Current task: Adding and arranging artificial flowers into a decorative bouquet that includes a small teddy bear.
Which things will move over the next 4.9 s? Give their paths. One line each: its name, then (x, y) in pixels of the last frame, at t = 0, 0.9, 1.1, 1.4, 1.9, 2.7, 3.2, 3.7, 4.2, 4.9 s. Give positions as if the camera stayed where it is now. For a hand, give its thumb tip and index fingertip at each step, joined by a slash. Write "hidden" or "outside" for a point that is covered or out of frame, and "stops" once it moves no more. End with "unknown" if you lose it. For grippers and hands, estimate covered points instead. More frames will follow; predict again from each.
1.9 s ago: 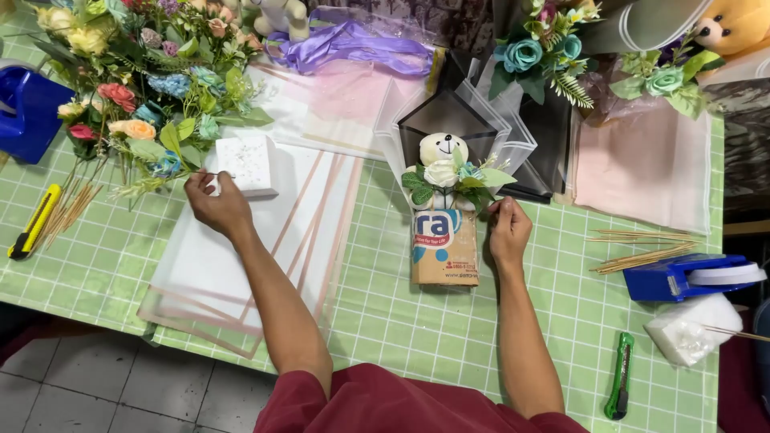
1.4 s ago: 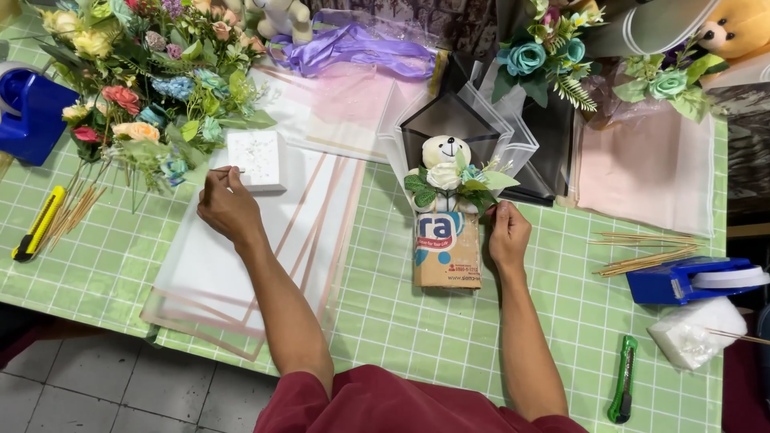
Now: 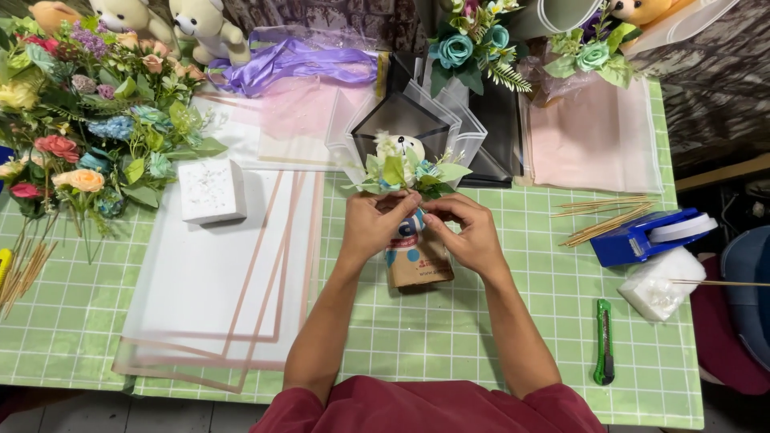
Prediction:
teal flower sprig with light green leaves: (387, 171) (392, 162) (399, 166) (410, 167) (397, 161) (372, 144) (385, 140) (391, 141) (381, 134) (389, 147)
left hand: (419, 195)/(410, 195) (417, 189)/(407, 187) (424, 193)/(412, 192) (426, 189)/(422, 190) (414, 185)/(413, 193) (402, 182)/(395, 173) (412, 174)/(401, 166) (414, 177)/(402, 172) (408, 171)/(401, 161) (419, 180)/(408, 174)
right hand: (425, 215)/(423, 204) (428, 215)/(427, 210) (427, 210)/(424, 204) (428, 207)/(423, 206) (419, 208)/(415, 205) (418, 201)/(413, 196) (423, 197)/(416, 194) (418, 202)/(413, 197) (426, 208)/(420, 210) (420, 204)/(420, 196)

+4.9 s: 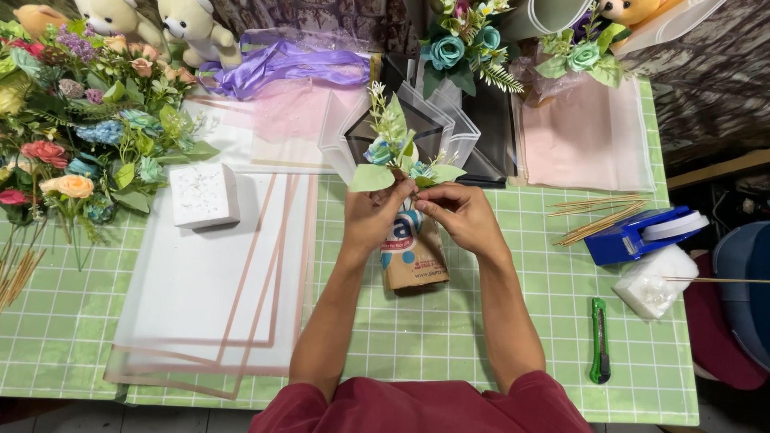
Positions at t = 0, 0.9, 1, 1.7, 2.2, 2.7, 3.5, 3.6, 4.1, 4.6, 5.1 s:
teal flower sprig with light green leaves: (384, 149) (393, 149) (393, 153) (386, 157) (385, 156) (386, 151) (387, 161) (383, 157) (364, 145) (354, 140) (360, 137)
left hand: (414, 182)/(403, 176) (418, 181)/(408, 183) (415, 179)/(405, 181) (407, 176)/(403, 177) (416, 178)/(412, 179) (418, 176)/(412, 176) (416, 179)/(405, 188) (414, 179)/(404, 184) (410, 176)/(403, 173) (401, 173)/(397, 172) (398, 171)/(401, 167)

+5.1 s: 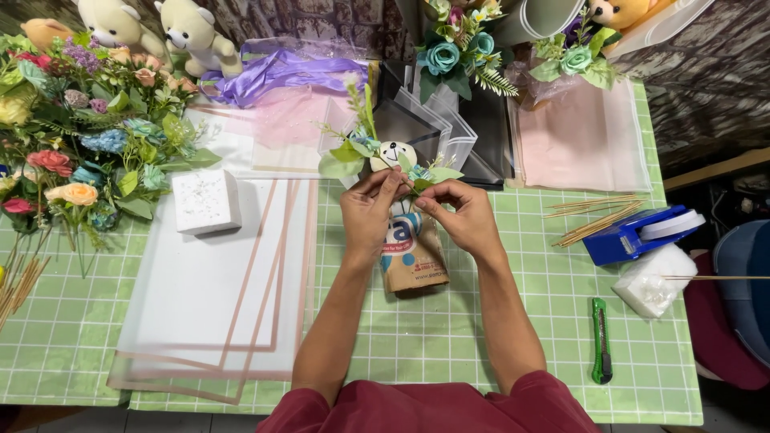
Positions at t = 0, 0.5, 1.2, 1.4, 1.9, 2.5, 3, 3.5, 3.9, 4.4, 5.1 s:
teal flower sprig with light green leaves: (359, 142) (360, 146) (371, 144) (361, 148) (379, 144) (374, 140) (362, 148) (356, 150) (360, 151) (355, 147) (359, 145)
left hand: (396, 174)/(399, 171) (405, 176)/(398, 175) (412, 179)/(405, 179) (404, 178)/(396, 178) (414, 184)/(403, 184) (404, 180)/(398, 180) (381, 178)/(374, 174) (370, 177)/(367, 174) (374, 181)/(368, 181) (371, 174)/(365, 172) (373, 175)/(368, 171)
right hand: (416, 202)/(420, 198) (419, 195)/(419, 196) (420, 194)/(420, 199) (417, 201)/(418, 198) (420, 198)/(418, 200) (417, 204)/(415, 201) (414, 234)/(410, 225) (412, 243)/(409, 221) (407, 244)/(412, 216) (405, 234)/(414, 208) (405, 233)/(414, 207)

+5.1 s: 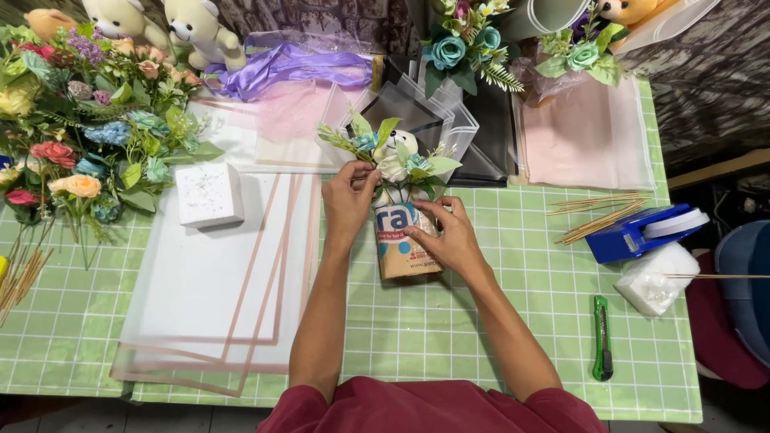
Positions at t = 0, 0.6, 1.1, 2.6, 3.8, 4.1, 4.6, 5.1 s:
teal flower sprig with light green leaves: (362, 141) (357, 144) (358, 143) (363, 140) (374, 150) (378, 161) (382, 165) (379, 168)
left hand: (376, 171)/(371, 167) (375, 176)/(368, 175) (376, 177)/(372, 175) (381, 172)/(376, 174) (385, 176)/(380, 177) (387, 187)/(382, 189) stops

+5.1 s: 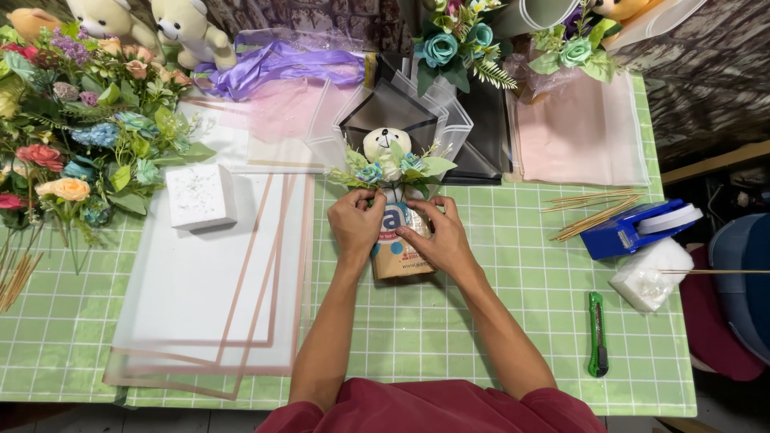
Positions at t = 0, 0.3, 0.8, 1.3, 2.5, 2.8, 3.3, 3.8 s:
teddy bear bouquet with cardboard base: (393, 194) (394, 193) (397, 192) (392, 201) (395, 209) (395, 209) (394, 209) (378, 207)
teal flower sprig with light green leaves: (368, 172) (368, 171) (348, 175) stops
left hand: (382, 193)/(378, 195) (384, 198)/(381, 199) (370, 208)/(347, 223) (391, 243)/(367, 211) (367, 248)/(364, 228) (365, 232)/(364, 228) (364, 232)/(361, 228) (355, 233)/(350, 233)
right hand: (398, 230)/(409, 203) (398, 229)/(408, 203) (409, 219)/(434, 201) (407, 236)/(431, 198) (419, 231)/(428, 207) (427, 230)/(431, 215) (425, 231)/(428, 217) (415, 218)/(409, 205)

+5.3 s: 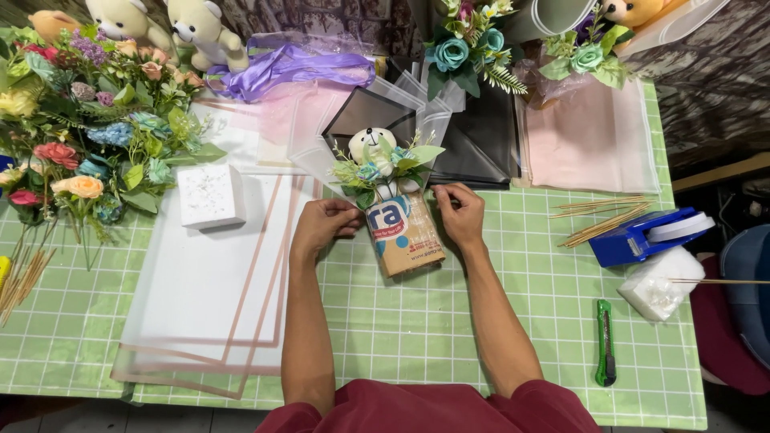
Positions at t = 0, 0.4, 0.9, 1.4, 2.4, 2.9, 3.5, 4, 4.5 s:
pale teal rose stem: (150, 121) (150, 121) (123, 100) (97, 78) (165, 103) stops
light blue pompom flower stem: (111, 133) (111, 133) (111, 133) (111, 133) (119, 131) (64, 120) (44, 123) (258, 126) (387, 182)
left hand: (360, 214)/(356, 212) (302, 178)/(295, 178) (163, 140)/(154, 119) (71, 77)/(75, 76) (132, 151)/(108, 119) (29, 123)/(38, 116) (27, 126)/(48, 108) (276, 141)/(248, 121) (398, 195)/(375, 169)
right hand: (438, 185)/(431, 189) (443, 182)/(439, 189) (446, 183)/(444, 189) (446, 183)/(444, 188) (444, 183)/(443, 189) (445, 181)/(443, 188) (443, 181)/(442, 186) (443, 180)/(440, 188) (449, 179)/(445, 179)

